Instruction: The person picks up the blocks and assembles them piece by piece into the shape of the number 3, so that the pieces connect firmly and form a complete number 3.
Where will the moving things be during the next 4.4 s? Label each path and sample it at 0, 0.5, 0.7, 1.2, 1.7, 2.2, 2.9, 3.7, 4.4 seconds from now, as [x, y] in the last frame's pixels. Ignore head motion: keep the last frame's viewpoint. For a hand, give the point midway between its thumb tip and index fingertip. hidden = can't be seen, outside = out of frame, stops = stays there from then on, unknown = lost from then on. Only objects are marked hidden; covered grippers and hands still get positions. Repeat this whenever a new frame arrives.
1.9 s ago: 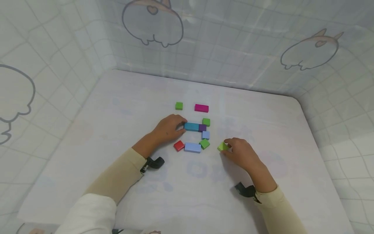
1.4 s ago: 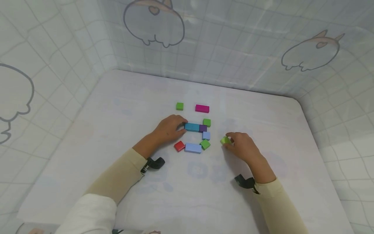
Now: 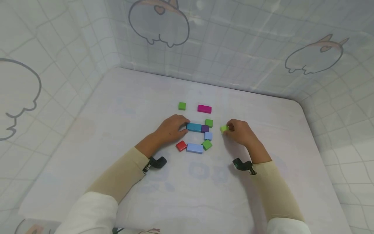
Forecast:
lime green square block: [224, 129] [220, 121] [219, 119] [216, 118] [214, 117] [214, 118] [212, 116] [210, 114] [208, 115]
right hand: [222, 130] [217, 122] [216, 119] [212, 116] [211, 116] [211, 117] [211, 118] [208, 116] [206, 116]

